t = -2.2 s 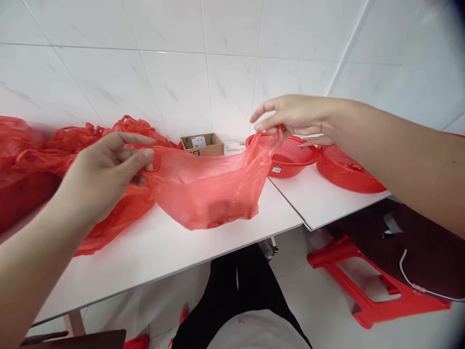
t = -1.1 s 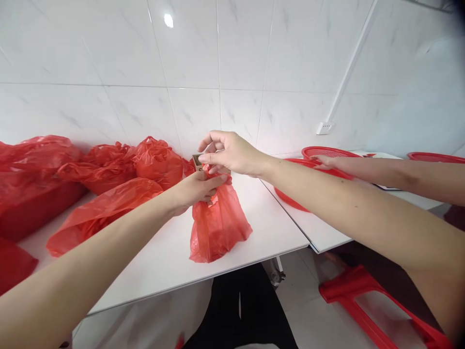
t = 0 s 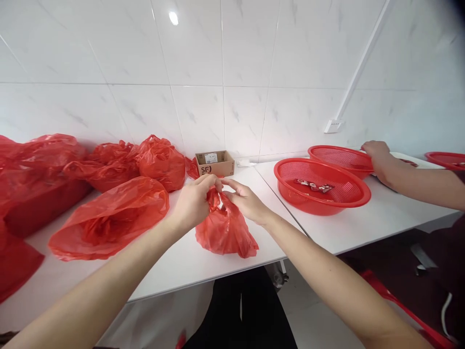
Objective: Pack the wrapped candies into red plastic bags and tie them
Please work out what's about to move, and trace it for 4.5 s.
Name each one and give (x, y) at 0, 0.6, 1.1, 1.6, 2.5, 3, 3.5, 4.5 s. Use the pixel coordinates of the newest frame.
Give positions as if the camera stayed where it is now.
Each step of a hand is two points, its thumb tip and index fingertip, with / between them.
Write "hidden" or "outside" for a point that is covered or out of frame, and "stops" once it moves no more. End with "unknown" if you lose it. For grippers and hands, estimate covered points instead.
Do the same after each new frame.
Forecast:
red plastic bag: (224, 229) (223, 218) (221, 221) (226, 223) (228, 226) (228, 226) (229, 222) (217, 241)
left hand: (210, 199)/(220, 195) (189, 214)/(197, 219) (210, 208)/(215, 208) (206, 209)/(210, 214) (215, 218)/(211, 217) (211, 217)/(206, 216) (206, 217)/(202, 215) (217, 215)/(214, 206)
right hand: (223, 192)/(215, 186) (256, 195)/(257, 200) (232, 205)/(229, 207) (244, 206)/(242, 210) (243, 208)/(244, 214) (249, 210)/(250, 215) (260, 209)/(258, 211) (233, 202)/(230, 194)

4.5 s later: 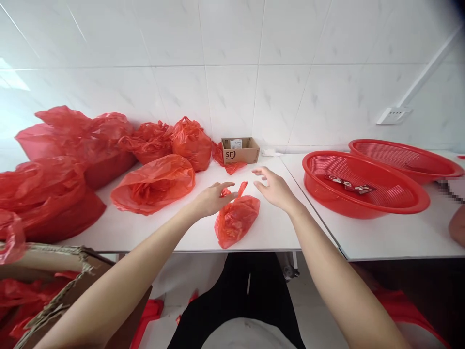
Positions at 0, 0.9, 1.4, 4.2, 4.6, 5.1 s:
right hand: (256, 185)/(253, 178) (269, 212)/(267, 211) (268, 213)/(266, 212) (261, 193)/(258, 189) (255, 227)/(251, 224) (233, 212)/(226, 201)

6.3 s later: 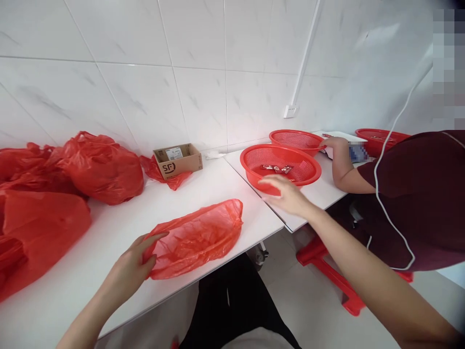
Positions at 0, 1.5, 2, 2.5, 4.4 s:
red plastic bag: (196, 238) (210, 253) (208, 248) (211, 250) (213, 252)
yellow-orange wrapped candy: hidden (245, 173) (205, 254) stops
left hand: (153, 254)/(166, 234) (173, 265)/(171, 238) (177, 269)/(169, 239) (183, 270)/(172, 242) (188, 265)/(175, 239)
right hand: (263, 198)/(258, 183) (249, 175)/(241, 169) (225, 207)/(215, 207) (253, 207)/(256, 209) (267, 204)/(261, 195)

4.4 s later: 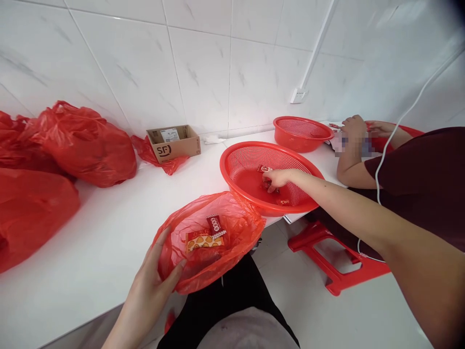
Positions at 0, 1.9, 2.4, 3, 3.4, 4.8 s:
dark red wrapped candy: (266, 173) (191, 235) stops
red and white wrapped candy: hidden hidden hidden hidden (273, 186) (198, 233)

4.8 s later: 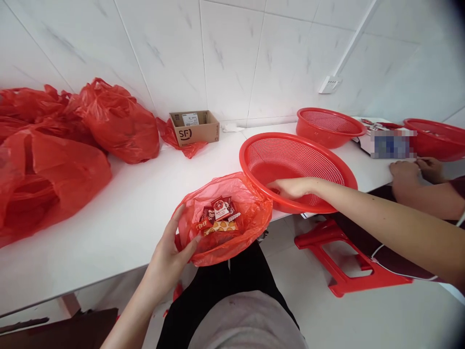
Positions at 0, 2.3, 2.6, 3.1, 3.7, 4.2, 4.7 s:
red plastic bag: (224, 219) (222, 219) (221, 217) (219, 222) (199, 183) (209, 180) (206, 227)
left hand: (199, 231)/(184, 204) (192, 238)/(172, 210) (190, 235)/(164, 208) (174, 234)/(175, 242) (32, 25)/(41, 60) (42, 23)/(93, 52) (218, 115)/(217, 150)

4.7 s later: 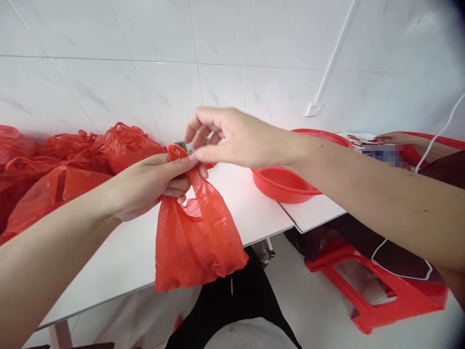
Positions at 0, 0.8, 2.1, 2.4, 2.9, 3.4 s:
red plastic bag: (196, 238) (208, 226) (217, 215) (210, 216) (213, 220) (208, 220)
left hand: (202, 155)/(203, 178) (197, 176)/(209, 172) (202, 217)/(204, 200) (201, 214)/(203, 214) (197, 218)/(197, 221) (199, 208)/(204, 209)
right hand: (201, 157)/(192, 150) (204, 182)/(194, 188) (284, 204)/(272, 192) (240, 211)/(239, 196) (232, 205)/(229, 209) (220, 204)/(220, 207)

